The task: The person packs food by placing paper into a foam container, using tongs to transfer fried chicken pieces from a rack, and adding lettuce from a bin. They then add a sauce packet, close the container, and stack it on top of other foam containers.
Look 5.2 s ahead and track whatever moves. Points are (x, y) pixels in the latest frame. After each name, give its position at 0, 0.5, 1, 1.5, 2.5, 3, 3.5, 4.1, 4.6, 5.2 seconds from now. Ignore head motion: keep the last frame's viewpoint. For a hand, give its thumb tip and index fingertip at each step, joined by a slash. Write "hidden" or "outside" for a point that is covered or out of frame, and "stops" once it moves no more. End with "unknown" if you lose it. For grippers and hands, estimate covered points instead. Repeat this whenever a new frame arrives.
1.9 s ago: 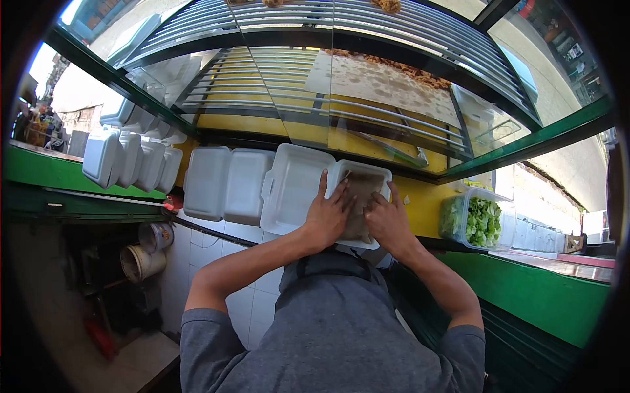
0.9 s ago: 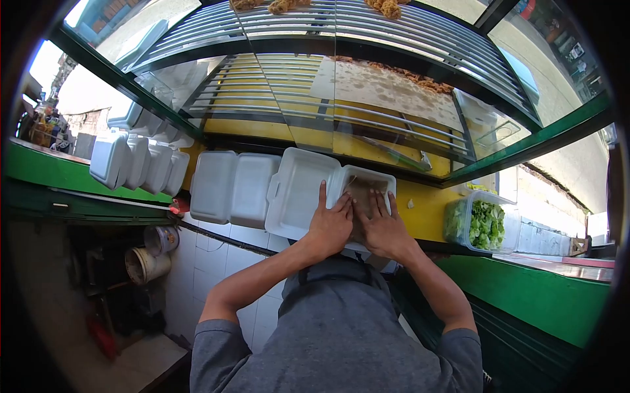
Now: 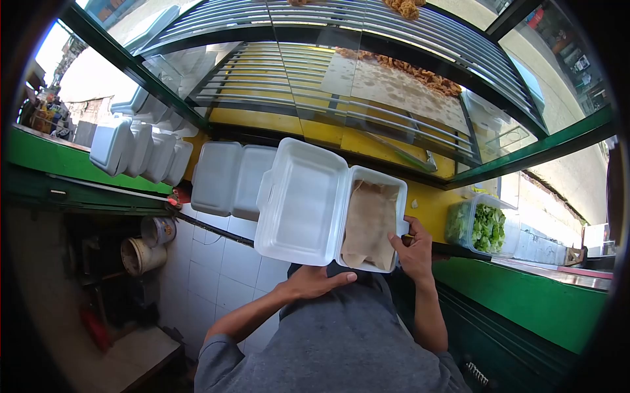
white foam clamshell container: (335, 208) (293, 190) (259, 198) (263, 196) (260, 185) (274, 182) (277, 181) (288, 187) (296, 185) (288, 185)
brown paper liner: (371, 224) (332, 201) (293, 198) (297, 195) (295, 193) (308, 190) (309, 190) (322, 203) (330, 197) (324, 199)
metal tongs: (406, 155) (406, 155) (406, 155) (402, 152) (394, 146) (396, 161) (416, 132) (396, 84) (437, 148) (442, 169)
sliding glass panel: (431, 95) (431, 95) (433, 85) (367, 71) (305, 58) stops
small fried chicken piece: hidden hidden hidden hidden hidden hidden hidden (362, 64) (389, 96) (320, 169)
left hand: (352, 271)/(341, 248) (303, 229)/(309, 234) (273, 230)/(282, 231) (280, 229)/(278, 224) (268, 223)/(274, 225) (278, 219)/(287, 219) (280, 218)/(288, 220) (290, 227)/(298, 234) (304, 226)/(309, 229) (299, 228)/(305, 236)
right hand: (391, 233)/(397, 219) (511, 187)/(516, 162) (501, 170)/(491, 134) (399, 141)/(402, 93) (391, 148)/(417, 131) (400, 177)/(412, 168) (426, 173)/(445, 148) (419, 106)/(422, 102) (459, 194)/(472, 173) (463, 216)/(476, 182)

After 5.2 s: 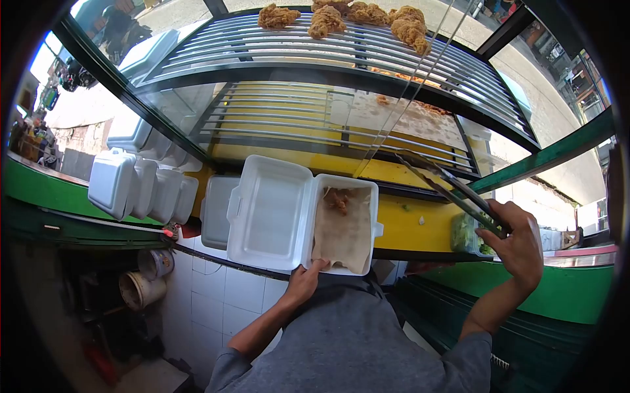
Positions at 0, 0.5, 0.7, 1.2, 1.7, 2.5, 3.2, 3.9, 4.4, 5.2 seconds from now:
white foam clamshell container: (306, 217) (310, 217) (316, 218) (316, 217) (295, 229) (320, 224) (324, 223) (325, 221) (322, 221) (316, 220)
brown paper liner: (344, 228) (347, 230) (351, 229) (352, 231) (335, 236) (355, 239) (358, 238) (360, 234) (358, 234) (353, 230)
metal tongs: (454, 193) (421, 124) (441, 156) (436, 219) (438, 179) (438, 133) (446, 162) (423, 178) (434, 152) (426, 197)
small fried chicken piece: (338, 199) (342, 200) (346, 198) (346, 196) (325, 204) (350, 205) (353, 204) (354, 201) (350, 201) (345, 197)
small fried chicken piece: hidden hidden (402, 128) (354, 206) (333, 213) (358, 215) (362, 215) (363, 211) (359, 210) (353, 207)
small fried chicken piece: hidden hidden hidden hidden hidden (403, 106) (406, 135) (352, 234) (350, 234) (344, 230)
small fried chicken piece: hidden hidden hidden hidden hidden hidden (394, 129) (394, 129) (395, 128) (344, 240)
left hand: (324, 258)/(328, 264) (328, 258)/(330, 260) (333, 255)/(332, 265) (332, 256)/(337, 261) (315, 266)/(322, 270) (333, 265)/(335, 268) (339, 262)/(342, 267) (342, 259)/(343, 269) (339, 261)/(341, 264) (335, 258)/(337, 263)
right hand: (477, 232)/(485, 201) (436, 143)/(443, 128) (462, 182)/(468, 163) (471, 257)/(475, 228) (389, 91)/(395, 74) (448, 160)/(460, 142) (468, 198)/(474, 176) (451, 216)/(458, 180) (454, 182)/(464, 162) (444, 229)/(454, 203)

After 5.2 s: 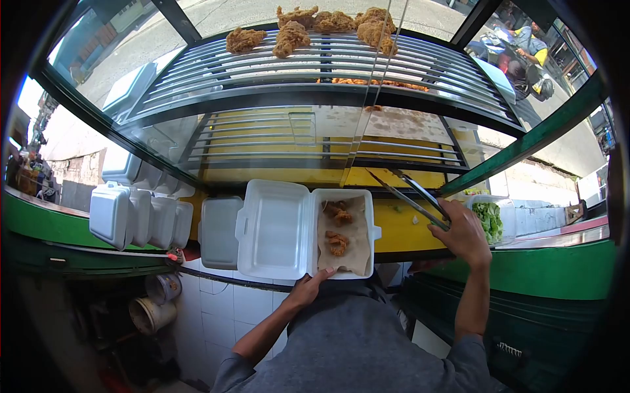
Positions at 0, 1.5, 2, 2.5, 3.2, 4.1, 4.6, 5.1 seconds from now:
metal tongs: (413, 197) (408, 123) (432, 196) (421, 144) (429, 150) (412, 118) (437, 183) (433, 160)
small fried chicken piece: hidden (372, 107) (366, 167) (359, 189) (351, 211) hidden hidden hidden
small fried chicken piece: hidden hidden hidden hidden (385, 125) (353, 226) (354, 225) hidden
small fried chicken piece: hidden hidden hidden hidden hidden (387, 105) (382, 154) (337, 217)
right hand: (435, 227)/(442, 200) (427, 146)/(434, 134) (469, 233)/(471, 201) (450, 179)/(456, 148) (456, 176)/(458, 151) (428, 140)/(435, 126) (469, 216)/(471, 188) (461, 201)/(471, 170)

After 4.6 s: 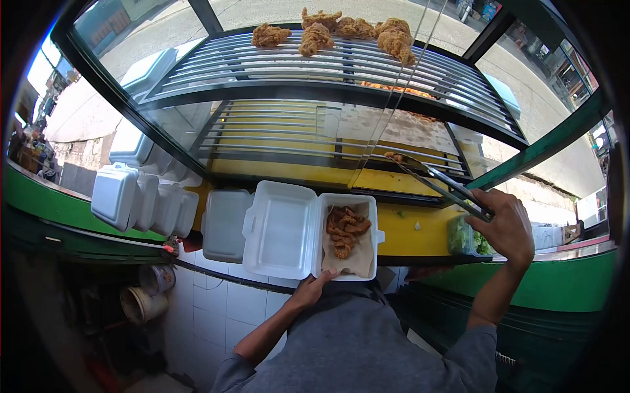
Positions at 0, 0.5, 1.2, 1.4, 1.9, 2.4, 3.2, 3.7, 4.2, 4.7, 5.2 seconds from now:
metal tongs: (444, 188) (442, 166) (433, 150) (432, 218) (429, 136) (426, 135) (427, 140) (438, 181) (422, 125) (417, 126) (436, 147)
small fried chicken piece: (394, 157) (343, 217) hidden hidden hidden hidden hidden hidden hidden hidden hidden
small fried chicken piece: hidden hidden (393, 115) (372, 191) (356, 229) (352, 231) (358, 230) (358, 228) (352, 228) (360, 228) (358, 228)
right hand: (473, 220)/(476, 194) (466, 206)/(476, 177) (454, 180)/(459, 161) (463, 252)/(465, 222) (445, 155)/(448, 143) (448, 156)/(451, 145) (444, 167)/(453, 154) (462, 223)/(470, 195) (428, 140)/(438, 138) (425, 140)/(433, 140) (456, 174)/(461, 162)

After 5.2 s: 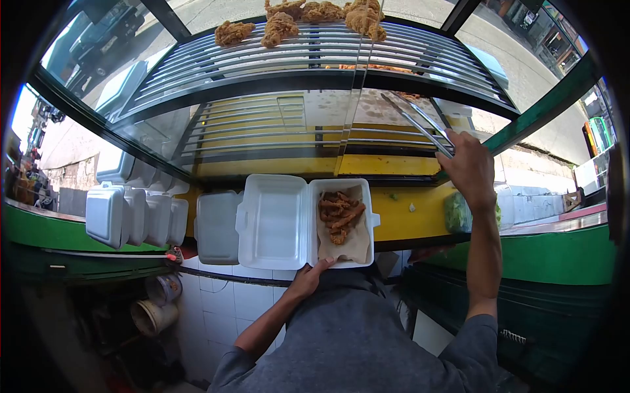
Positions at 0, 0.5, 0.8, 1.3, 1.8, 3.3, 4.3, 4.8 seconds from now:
white foam clamshell container: (307, 222) (303, 224) (305, 221) (300, 222) (285, 230) (296, 228) (364, 237) (396, 235)
brown paper liner: (344, 230) (340, 231) (342, 230) (336, 230) (324, 239) (333, 236) (392, 261) (421, 259)
metal tongs: (421, 124) (405, 106) (428, 165) (401, 234) (338, 224) (317, 147) (546, 201) (504, 218)
small fried chicken piece: hidden hidden (370, 122) (333, 212) hidden hidden hidden hidden
left hand: (329, 259)/(332, 261) (323, 261)/(328, 262) (327, 258)/(331, 262) (324, 258)/(327, 260) (313, 263)/(320, 265) (322, 269)/(324, 268) (370, 288)/(368, 282) (405, 282)/(398, 279)
right hand: (445, 151)/(449, 138) (426, 120)/(427, 116) (457, 205)/(462, 178) (440, 258)/(435, 231) (395, 239)/(382, 209) (383, 162)/(395, 124) (540, 243)/(551, 228) (530, 234)/(529, 214)

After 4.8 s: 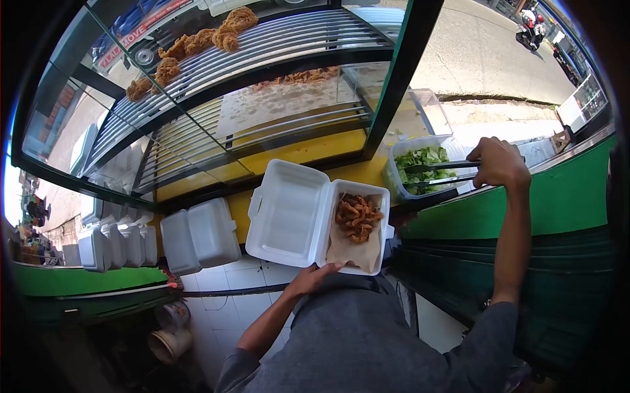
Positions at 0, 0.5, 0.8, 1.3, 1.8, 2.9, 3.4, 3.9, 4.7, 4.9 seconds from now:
white foam clamshell container: (321, 219) (328, 213) (329, 211) (330, 209) stops
brown paper liner: (356, 238) (364, 229) (365, 227) (364, 222) (367, 217) (367, 213) stops
metal tongs: (441, 174) (464, 162) (469, 158) (436, 208) (462, 173) (454, 186) (443, 178) (463, 164) (466, 182) (453, 189)
green lettuce leaves: hidden (415, 164) (411, 155) (370, 218) (368, 214) (369, 209) stops
green lettuce leaves: hidden hidden hidden hidden (418, 170) (371, 229) stops
green lettuce leaves: hidden hidden hidden hidden hidden hidden hidden (411, 158) (393, 181) (383, 178)
left hand: (339, 264)/(338, 263) (349, 257)/(348, 256) (349, 256)/(348, 253) (354, 256)/(351, 252) (354, 252)/(351, 251) (356, 248)/(354, 253) (357, 246)/(356, 247) stops
right hand: (480, 184)/(475, 161) (506, 176)/(502, 151) (509, 179)/(506, 156) (480, 215)/(470, 188) (496, 190)/(494, 168) (497, 202)/(491, 177) (478, 190)/(475, 170) (496, 185)/(495, 166) (502, 205)/(502, 181) (494, 209)/(492, 184)

